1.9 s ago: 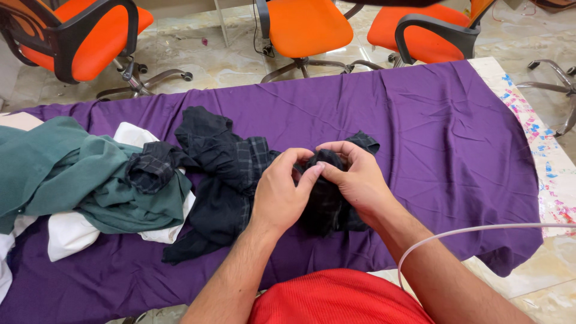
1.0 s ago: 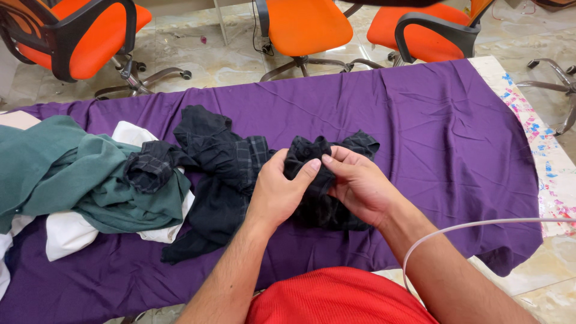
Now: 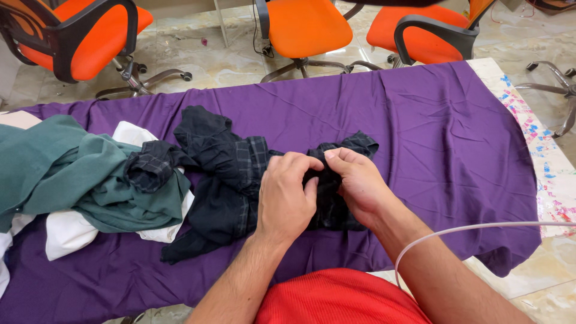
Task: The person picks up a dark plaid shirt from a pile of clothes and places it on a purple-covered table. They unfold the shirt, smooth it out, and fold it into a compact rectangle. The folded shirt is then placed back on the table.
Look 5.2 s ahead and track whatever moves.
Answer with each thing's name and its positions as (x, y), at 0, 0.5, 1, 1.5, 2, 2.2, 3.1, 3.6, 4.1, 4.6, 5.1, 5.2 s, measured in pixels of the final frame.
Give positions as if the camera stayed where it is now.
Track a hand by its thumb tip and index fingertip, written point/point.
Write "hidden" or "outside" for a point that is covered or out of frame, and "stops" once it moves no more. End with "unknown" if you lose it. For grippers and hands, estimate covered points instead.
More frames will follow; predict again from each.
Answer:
dark plaid shirt: (248, 176) (233, 177) (226, 177) (242, 174) (245, 169) (244, 167) (244, 166) (242, 166) (247, 166) (246, 167) (241, 167) (241, 165)
left hand: (315, 178)/(315, 165) (297, 156)/(291, 148) (282, 145)/(272, 131) (294, 157)/(291, 143) (313, 164)/(312, 164) (317, 183)/(311, 161) (309, 166)/(305, 142) (307, 169)/(306, 148) (312, 160)/(310, 155) (306, 159)/(302, 159) (308, 166)/(300, 171) (305, 164)/(299, 168)
right hand: (329, 152)/(322, 158) (299, 206)/(291, 182) (331, 172)/(328, 136) (314, 185)/(314, 158) (322, 179)/(313, 173) (326, 181)/(314, 168) (338, 151)/(327, 150) (325, 163)/(338, 141) (323, 161)/(318, 166) (314, 168)/(317, 176) (315, 173)/(318, 165) (315, 172)/(317, 166)

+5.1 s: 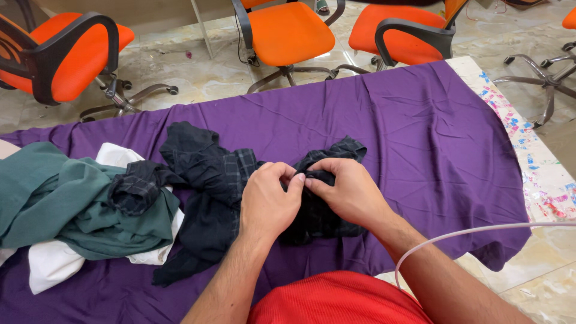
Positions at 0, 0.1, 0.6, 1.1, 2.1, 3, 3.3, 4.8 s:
dark plaid shirt: (234, 180) (233, 179) (237, 177) (237, 180) (234, 180) (274, 182) (250, 181) (300, 157)
left hand: (301, 176)/(293, 180) (297, 173)/(292, 178) (303, 172)/(304, 174) (301, 176)/(302, 173) (292, 164)/(290, 166) (266, 153)/(280, 163) (146, 144)/(166, 149) (284, 197)/(268, 173)
right hand: (308, 182)/(311, 174) (308, 181)/(310, 175) (314, 173)/(312, 171) (312, 177)/(310, 174) (311, 192)/(326, 182) (296, 238)/(289, 194) (341, 179)/(339, 164) (394, 147)/(398, 142)

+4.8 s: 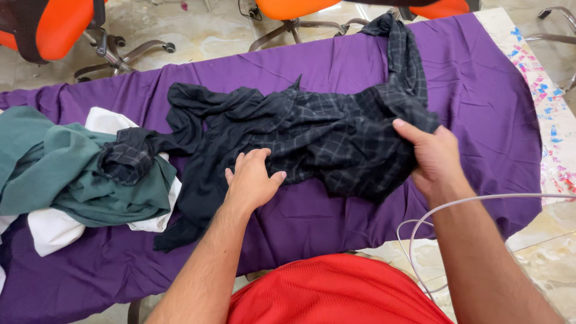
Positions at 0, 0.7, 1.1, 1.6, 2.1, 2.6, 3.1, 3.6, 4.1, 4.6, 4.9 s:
dark plaid shirt: (301, 135) (306, 134) (301, 125) (311, 127) (309, 147) (317, 141) (331, 146) (329, 143) (340, 147) (336, 146) (333, 142)
left hand: (283, 176)/(267, 151) (249, 172)/(237, 159) (269, 183)/(264, 173) (263, 191)/(260, 180) (273, 167)/(254, 146) (255, 130)/(258, 125) (280, 174)/(260, 139) (281, 153)/(280, 133) (345, 200)/(331, 189) (279, 152)/(279, 145) (284, 146)/(286, 154)
right hand: (405, 126)/(409, 119) (293, 168)/(298, 155) (290, 143)/(300, 133) (286, 113)/(298, 120) (276, 186)/(261, 171) (337, 108)/(326, 112) (359, 91)/(333, 102) (310, 148)/(300, 143) (341, 123)/(328, 123) (313, 136)/(289, 144) (321, 134)/(295, 144)

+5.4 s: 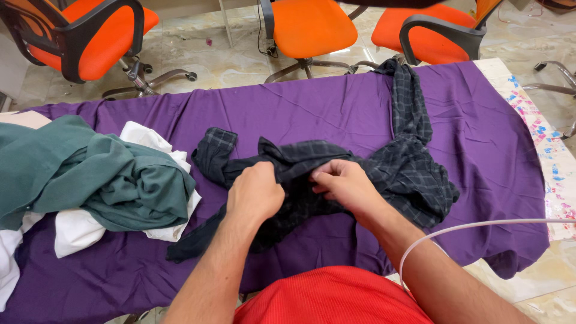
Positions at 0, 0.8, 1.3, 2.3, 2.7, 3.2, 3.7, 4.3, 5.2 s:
dark plaid shirt: (347, 160) (327, 181) (325, 192) (321, 173) (329, 189) (333, 190) (331, 196) (334, 185) (334, 194)
left hand: (274, 186)/(273, 181) (282, 171)/(286, 149) (287, 169)/(282, 160) (256, 140)/(256, 119) (299, 197)/(300, 187) (292, 162)/(281, 150) (312, 205)/(303, 192) (272, 137)/(273, 153) (322, 176)/(309, 175)
right hand: (316, 174)/(311, 173) (312, 172)/(302, 153) (309, 174)/(304, 166) (329, 138)/(334, 129) (324, 173)/(312, 165) (330, 154)/(320, 157) (307, 169)/(300, 158) (348, 157)/(363, 150) (340, 151)/(328, 149)

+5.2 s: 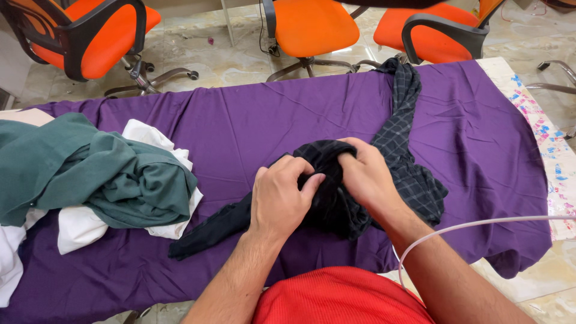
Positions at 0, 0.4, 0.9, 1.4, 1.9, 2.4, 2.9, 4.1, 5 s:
dark plaid shirt: (335, 193) (339, 195) (343, 196) (331, 194) (336, 190) (334, 208) (332, 214) (322, 194) (330, 197)
left hand: (323, 175)/(310, 174) (327, 179)/(318, 176) (334, 187)/(315, 137) (313, 178)/(302, 160) (302, 160)/(303, 148) (306, 168)/(303, 134) (315, 167)/(319, 145) (285, 151)/(280, 167) (306, 182)/(301, 176)
right hand: (341, 151)/(328, 148) (347, 149)/(334, 136) (336, 141)/(320, 142) (328, 158)/(314, 154) (342, 149)/(340, 138) (312, 160)/(312, 160) (318, 182)/(337, 157) (316, 169)/(315, 157) (317, 151)/(314, 156)

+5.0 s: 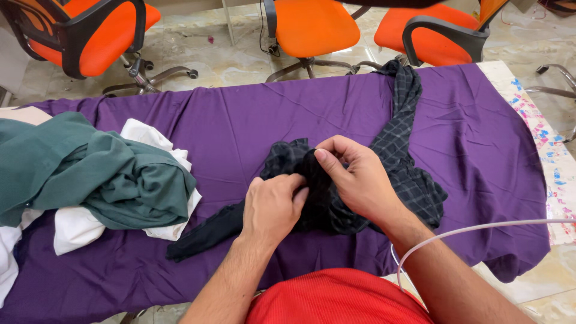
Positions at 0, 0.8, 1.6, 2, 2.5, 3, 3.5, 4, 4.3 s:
dark plaid shirt: (331, 200) (329, 200) (330, 192) (329, 214) (331, 210) (335, 195) (327, 208) (333, 193) (335, 192)
left hand: (308, 184)/(302, 178) (306, 166)/(306, 169) (282, 143)/(284, 139) (299, 170)/(296, 156) (305, 172)/(300, 164) (296, 167)/(293, 159) (295, 174)/(293, 163) (291, 171)/(293, 153) (293, 170)/(294, 158)
right hand: (319, 153)/(316, 158) (316, 158)/(312, 165) (332, 142)/(326, 148) (306, 179)/(310, 158) (306, 171)/(319, 168) (345, 149)/(349, 146) (314, 182)/(319, 175) (339, 159)/(348, 165) (362, 167)/(349, 147)

